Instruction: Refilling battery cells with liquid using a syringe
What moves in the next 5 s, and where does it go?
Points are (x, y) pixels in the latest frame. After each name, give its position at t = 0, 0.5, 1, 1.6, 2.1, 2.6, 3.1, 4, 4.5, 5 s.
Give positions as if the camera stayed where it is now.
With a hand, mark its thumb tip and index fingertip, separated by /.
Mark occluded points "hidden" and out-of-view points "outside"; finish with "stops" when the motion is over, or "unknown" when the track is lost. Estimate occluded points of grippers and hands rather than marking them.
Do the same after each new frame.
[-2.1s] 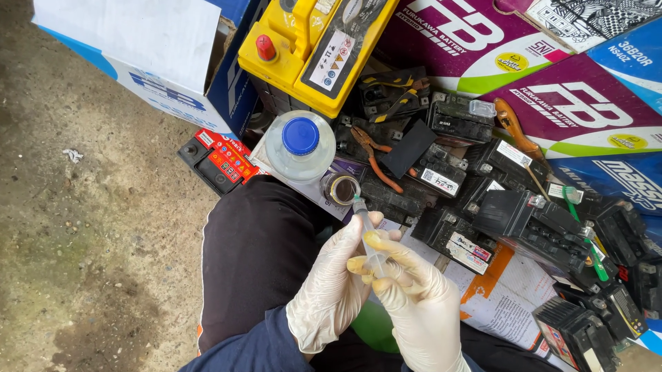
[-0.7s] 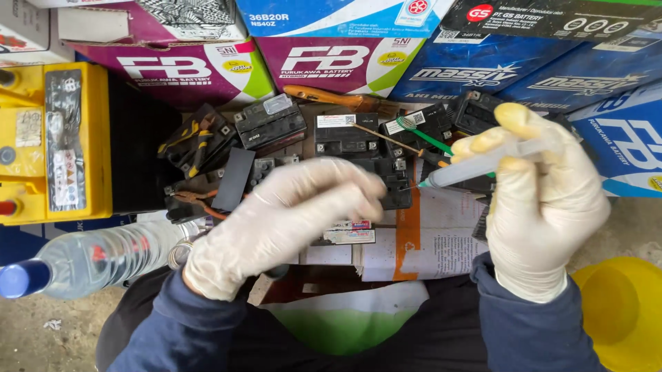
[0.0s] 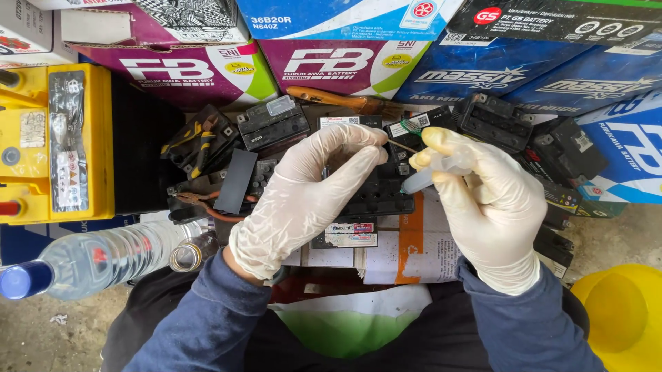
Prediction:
clear plastic syringe with green needle hub: (432, 173) (416, 176) (424, 163) (427, 182) (431, 178) (411, 171) (415, 150) (418, 141) (415, 143) (412, 140)
left hand: (374, 156)/(383, 142) (373, 162)/(381, 141) (379, 170)/(392, 150) (381, 172)/(393, 156) (402, 186)/(413, 168) (412, 193)/(424, 172) (414, 177)/(427, 158) (417, 175)/(429, 154) (415, 176)/(430, 151) (411, 174)/(427, 140)
right hand: (436, 167)/(438, 136) (419, 172)/(411, 149) (442, 146)/(425, 128) (449, 170)/(436, 151) (449, 167)/(439, 144) (425, 161)/(408, 147) (423, 130)/(406, 123) (434, 108)/(414, 106) (429, 110)/(408, 111) (427, 105)/(405, 105)

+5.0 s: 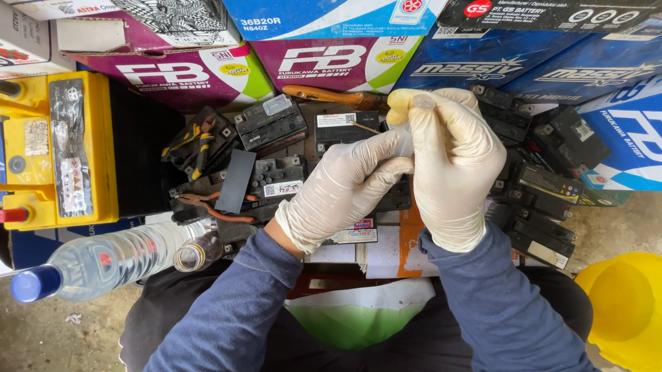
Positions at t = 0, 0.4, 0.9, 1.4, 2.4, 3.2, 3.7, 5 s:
clear plastic syringe with green needle hub: (408, 134) (410, 130) (410, 135) (406, 134) (435, 136) (357, 274) (255, 310) (220, 286)
left hand: (408, 167)/(423, 133) (408, 167)/(421, 151) (405, 167)/(419, 157) (403, 167)/(421, 154) (397, 157)/(414, 128) (310, 326)/(329, 270) (236, 291)/(257, 281) (203, 278)/(228, 265)
right hand: (421, 98)/(399, 99) (432, 86)/(404, 88) (425, 94)/(400, 93) (418, 97)/(398, 97) (476, 82)/(443, 77) (432, 289)/(434, 264) (271, 364)/(270, 284) (226, 307)/(226, 277)

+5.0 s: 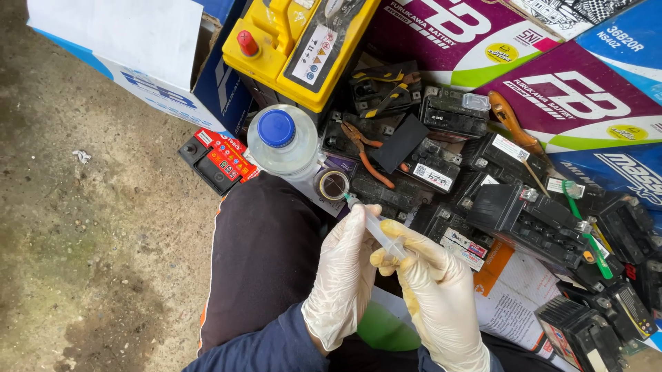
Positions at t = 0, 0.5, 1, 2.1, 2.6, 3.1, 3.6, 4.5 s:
clear plastic syringe with green needle hub: (379, 229) (386, 228) (609, 320) outside outside outside outside outside
left hand: (357, 211)/(380, 214) (362, 207)/(388, 213) (566, 303)/(573, 352) (567, 274)/(624, 223) (550, 266)/(615, 218) (546, 266)/(612, 218) (538, 265)/(601, 217) outside
right hand: (409, 256)/(387, 225) (403, 262)/(400, 220) (643, 359)/(624, 323) outside outside outside outside outside

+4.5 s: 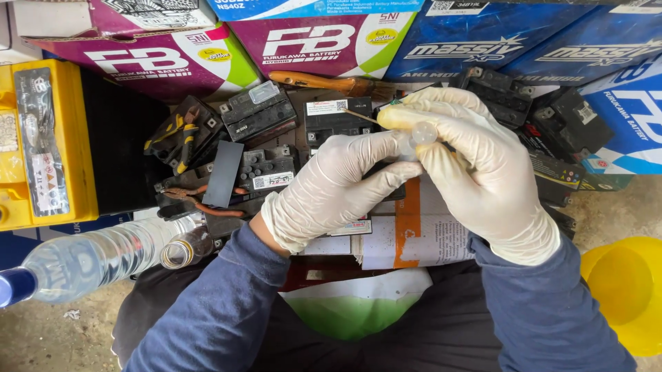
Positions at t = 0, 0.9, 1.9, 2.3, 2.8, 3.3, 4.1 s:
clear plastic syringe with green needle hub: (413, 145) (411, 127) (421, 131) (423, 139) (432, 156) (418, 159) (405, 176)
left hand: (415, 171)/(426, 152) (410, 163)/(424, 134) (415, 186)/(404, 152) (358, 218)/(366, 147) (354, 220)/(358, 149) (337, 216)/(348, 147) (343, 216)/(347, 145)
right hand: (420, 138)/(393, 117) (418, 93)/(399, 91) (441, 84)/(400, 100) (448, 105)/(410, 114) (467, 134)/(428, 133) (471, 137)/(443, 125) (457, 175)/(407, 180)

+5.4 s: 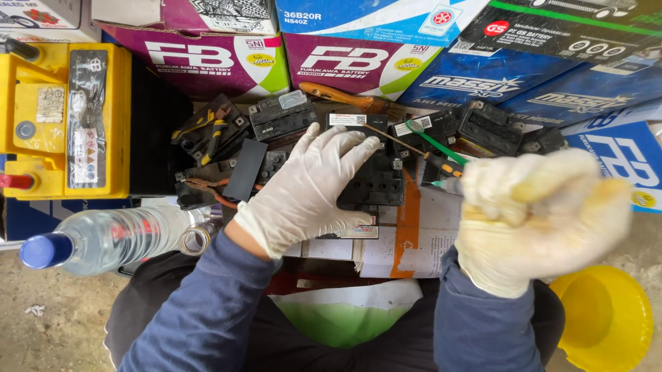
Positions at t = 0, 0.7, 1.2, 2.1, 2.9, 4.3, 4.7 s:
clear plastic syringe with green needle hub: (486, 188) (307, 301) (248, 286) (238, 261) (227, 260) (484, 190) (484, 189)
left hand: (369, 223)/(375, 141) (273, 283)/(302, 259) (219, 271)/(244, 261) (209, 255)/(232, 241) (201, 253)/(226, 240) (391, 153)/(400, 142) (400, 149)/(410, 137)
right hand: (616, 190)/(527, 203) (369, 320)/(310, 297) (270, 305)/(247, 266) (262, 266)/(249, 246) (251, 267)/(235, 246) (524, 184)/(517, 157) (523, 184)/(513, 154)

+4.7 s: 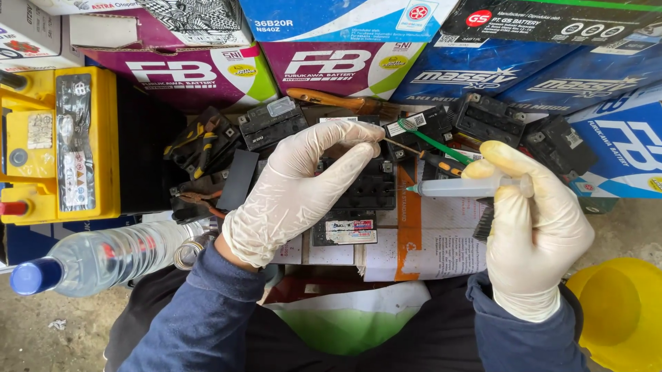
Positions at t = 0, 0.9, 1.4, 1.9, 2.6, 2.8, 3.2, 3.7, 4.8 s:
clear plastic syringe with green needle hub: (468, 187) (434, 182) (404, 165) (401, 160) (397, 135) (401, 136) (400, 137) (402, 139) (428, 155)
left hand: (371, 152)/(382, 138) (398, 178)/(412, 165) (401, 190)/(415, 164) (405, 185)/(413, 168) (402, 166)/(411, 147) (405, 171)/(414, 155) (403, 169)/(415, 153) (402, 169)/(412, 155) (379, 136)/(407, 120)
right hand: (508, 180)/(496, 148) (448, 180)/(448, 139) (407, 159)/(397, 124) (408, 148)/(392, 129) (405, 113)/(389, 103) (409, 106)/(394, 98) (413, 103)/(394, 98) (413, 102)/(392, 104) (453, 123)/(437, 111)

